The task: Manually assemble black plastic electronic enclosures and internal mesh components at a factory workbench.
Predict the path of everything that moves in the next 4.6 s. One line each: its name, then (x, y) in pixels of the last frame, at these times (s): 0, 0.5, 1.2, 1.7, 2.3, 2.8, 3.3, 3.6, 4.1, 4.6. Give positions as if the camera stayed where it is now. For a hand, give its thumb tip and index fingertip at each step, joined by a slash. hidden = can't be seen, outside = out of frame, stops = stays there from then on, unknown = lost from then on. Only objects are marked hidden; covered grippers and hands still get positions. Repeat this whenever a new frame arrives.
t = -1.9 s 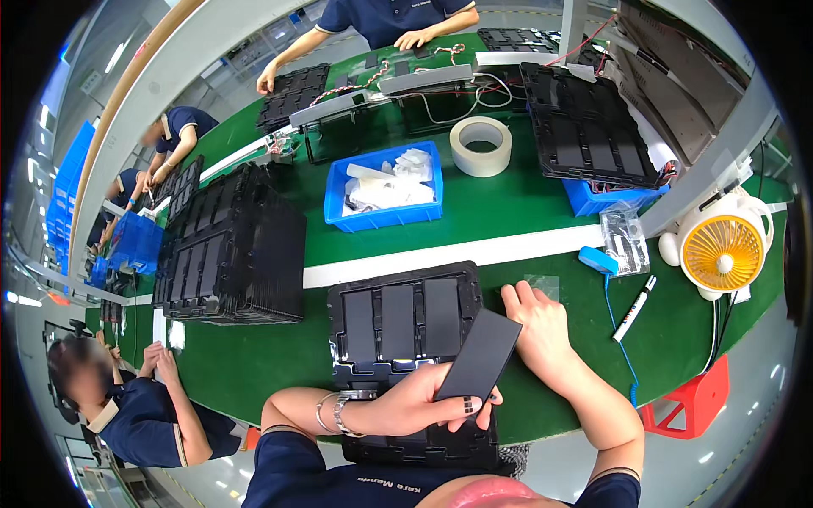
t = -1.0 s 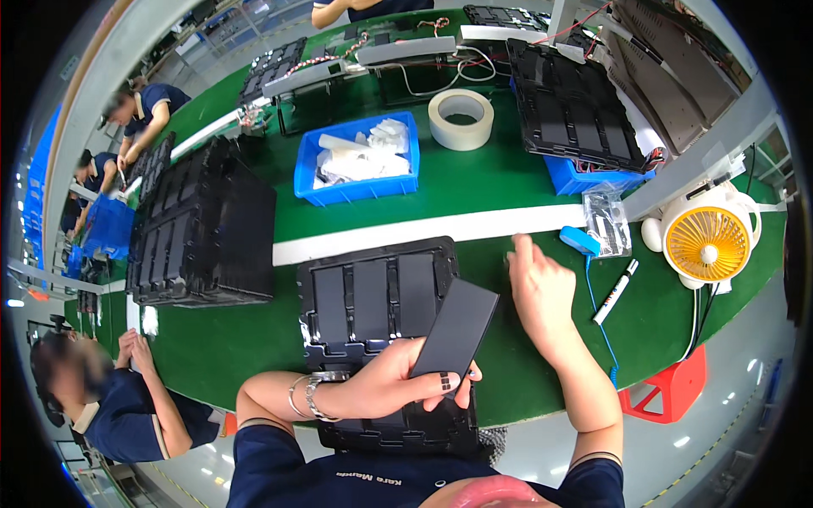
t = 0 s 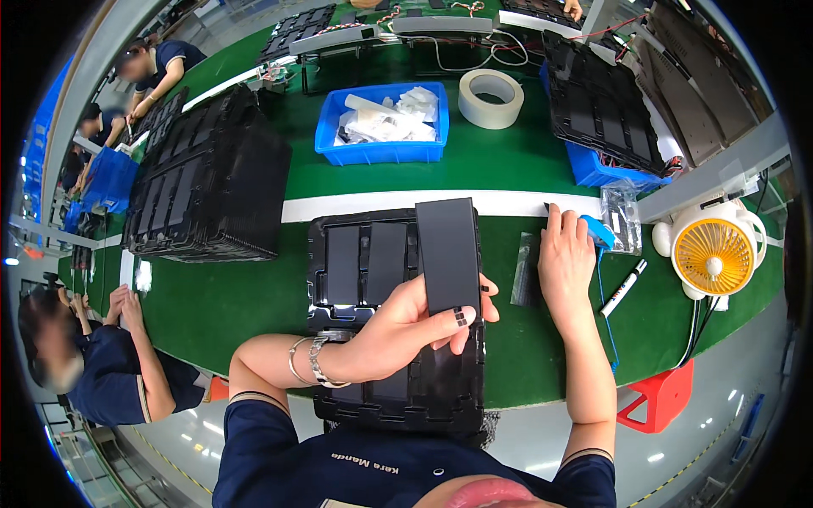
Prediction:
black rectangular plastic panel: (448, 258) (454, 265) (452, 265) (451, 265) (477, 315) (468, 311) stops
small white-handled knife: (547, 208) hidden hidden hidden (557, 230) stops
left hand: (467, 314)/(485, 288) (468, 321)/(490, 298) (467, 322)/(488, 297) (467, 324)/(488, 298) (466, 348)/(462, 307) (465, 353)/(455, 302) stops
right hand: (550, 234)/(559, 207) (545, 234)/(550, 209) (545, 235)/(551, 208) (543, 236)/(552, 209) (479, 349)/(498, 330) (471, 340)/(488, 332) stops

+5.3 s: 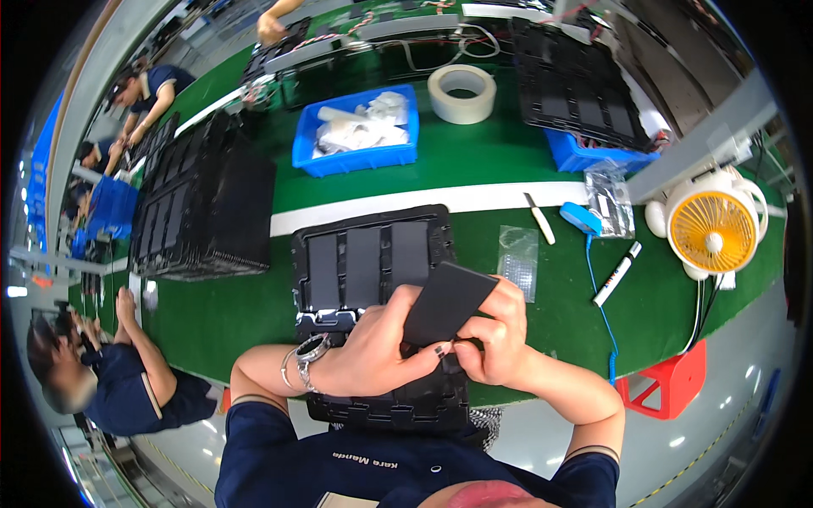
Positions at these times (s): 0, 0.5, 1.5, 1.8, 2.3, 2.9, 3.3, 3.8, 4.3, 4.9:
black rectangular plastic panel: (447, 304) (465, 279) (354, 276) (353, 283) (369, 279) (359, 287) (350, 309) (355, 321) (364, 325) (358, 321)
left hand: (445, 349)/(432, 293) (452, 336)/(438, 285) (368, 335)/(346, 266) (371, 343)/(344, 276) (380, 338)/(347, 288) (376, 341)/(347, 292) (365, 360)/(342, 315) (372, 372)/(347, 326) (376, 379)/(352, 330) (372, 379)/(347, 329)
right hand: (446, 337)/(460, 325) (457, 337)/(468, 308) (393, 334)/(394, 329) (374, 330)/(378, 330) (384, 319)/(389, 320) (374, 324)/(379, 327) (367, 342)/(372, 346) (368, 357)/(376, 355) (376, 364)/(382, 360) (375, 364)/(379, 361)

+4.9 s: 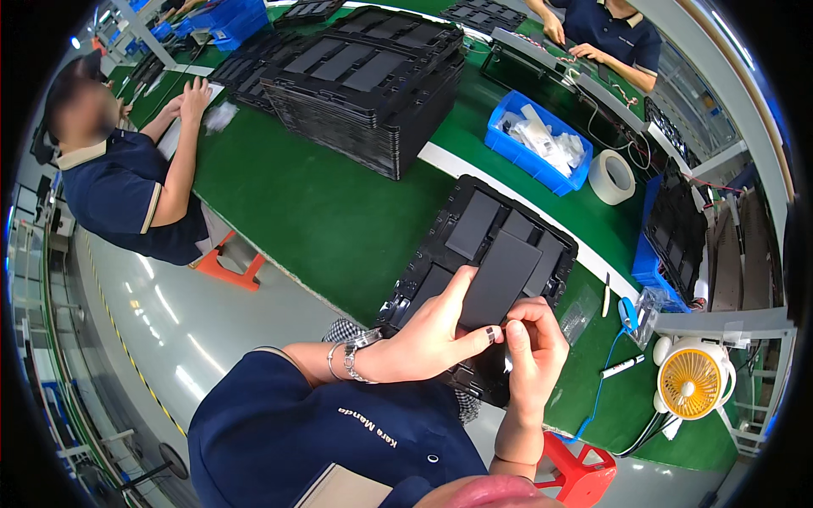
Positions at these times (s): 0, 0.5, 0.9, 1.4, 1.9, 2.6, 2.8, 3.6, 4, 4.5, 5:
black rectangular plastic panel: (499, 281) (493, 277) (494, 278) (494, 284) (502, 303) (511, 334) (548, 324) (494, 357) stops
black rectangular plastic panel: (478, 323) (478, 323) (478, 323) (478, 323) (478, 323) (478, 323) (478, 323) (478, 323) (478, 323) (469, 319) (466, 288)
left hand: (494, 332)/(491, 281) (488, 327)/(483, 274) (490, 325)/(487, 278) (491, 332)/(489, 284) (494, 319)/(504, 309) (491, 347)/(496, 329) (459, 320)/(466, 283) (438, 311)/(451, 276) (450, 318)/(459, 283) (430, 307)/(426, 314) (459, 323)/(472, 290)
right hand: (506, 321)/(507, 321) (500, 317)/(501, 319) (505, 317)/(500, 317) (506, 321)/(500, 324) (541, 307)/(537, 277) (539, 318)/(534, 287) (576, 314)/(578, 292) (481, 309)/(502, 284) (476, 306)/(496, 279) (462, 350)/(473, 331) (496, 342)/(501, 334)

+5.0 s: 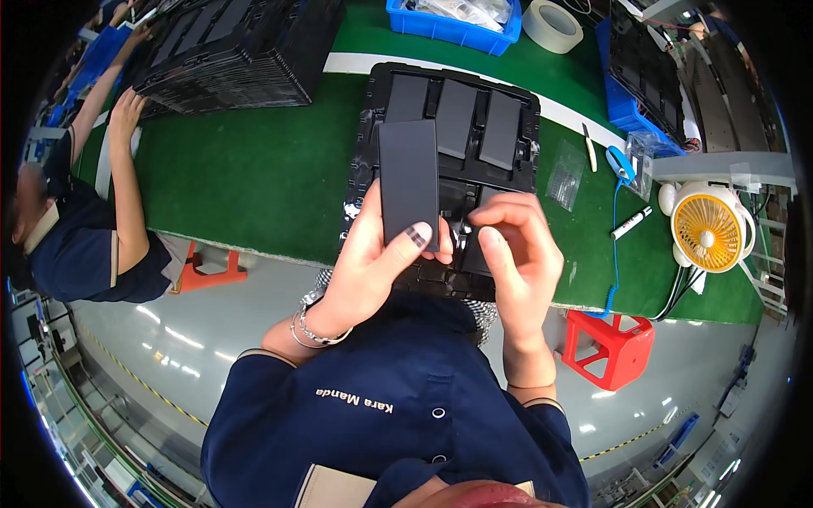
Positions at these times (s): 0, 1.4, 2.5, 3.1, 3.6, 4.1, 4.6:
black rectangular plastic panel: (409, 182) (425, 189) (452, 235) (441, 222) stops
black rectangular plastic panel: (382, 195) (382, 195) (382, 195) (386, 213) (382, 208) (418, 197) (419, 193)
left hand: (422, 226)/(425, 182) (445, 247)/(424, 197) (438, 268)/(433, 235) (379, 261)/(377, 220) (378, 243)/(388, 209) (432, 251)/(418, 201) (432, 251)/(413, 188)
right hand: (477, 233)/(480, 221) (455, 228)/(452, 230) (485, 220)/(469, 178) (494, 245)/(502, 189) (479, 273)/(490, 229) (443, 242)/(447, 241) (448, 233)/(443, 236)

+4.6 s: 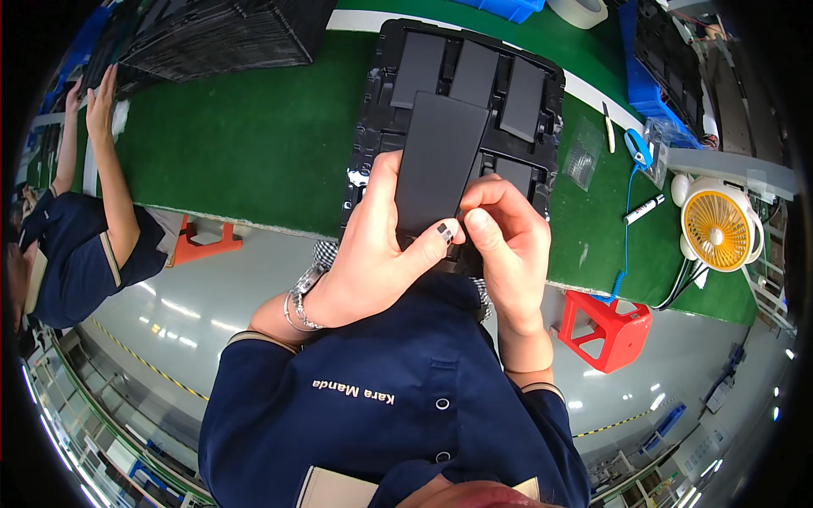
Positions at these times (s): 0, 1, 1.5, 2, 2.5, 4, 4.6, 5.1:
black rectangular plastic panel: (438, 163) (443, 168) (464, 227) (376, 169) (401, 186) stops
black rectangular plastic panel: (418, 67) (418, 67) (418, 67) (413, 79) (466, 99) (392, 161) (397, 157) (426, 189)
left hand: (447, 227)/(429, 156) (456, 225)/(441, 166) (452, 231)/(481, 273) (365, 214)/(354, 152) (383, 216)/(402, 174) (420, 214)/(385, 145) (425, 215)/(400, 153) (427, 205)/(446, 177)
right hand: (468, 209)/(461, 211) (467, 222)/(465, 211) (480, 188)/(501, 191) (420, 106)/(426, 48) (462, 45)/(461, 34) (432, 205)/(440, 196) (435, 198)/(439, 204) (474, 168)/(467, 141)

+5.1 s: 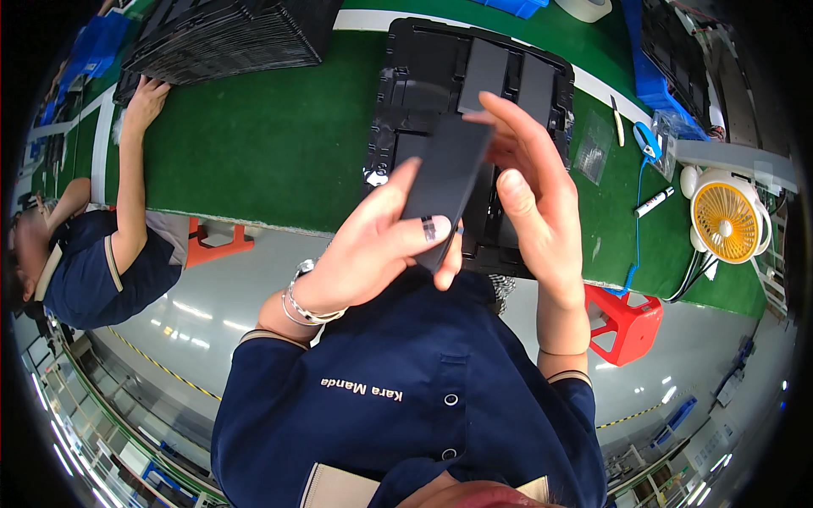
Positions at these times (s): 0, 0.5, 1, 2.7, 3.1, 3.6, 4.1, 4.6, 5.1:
black rectangular plastic panel: (445, 188) (453, 173) (426, 67) hidden hidden hidden hidden hidden (437, 56)
black rectangular plastic panel: (483, 72) (483, 72) (486, 69) (491, 98) (501, 100) (512, 86) (471, 72) (453, 68) (483, 108)
left hand: (446, 203)/(462, 175) (422, 192)/(470, 206) (399, 100)/(405, 53) (492, 162)/(476, 107) (502, 162)/(488, 102) (507, 154)/(497, 88) (485, 143)/(456, 85) (474, 134)/(448, 82) (475, 123)/(508, 152)
right hand: (491, 166)/(482, 139) (507, 119)/(510, 104) (491, 100)/(503, 75) (525, 164)/(526, 165) (531, 161)/(527, 166) (534, 146)/(533, 147) (513, 121)/(506, 121) (491, 113)/(487, 122) (503, 75)/(501, 73)

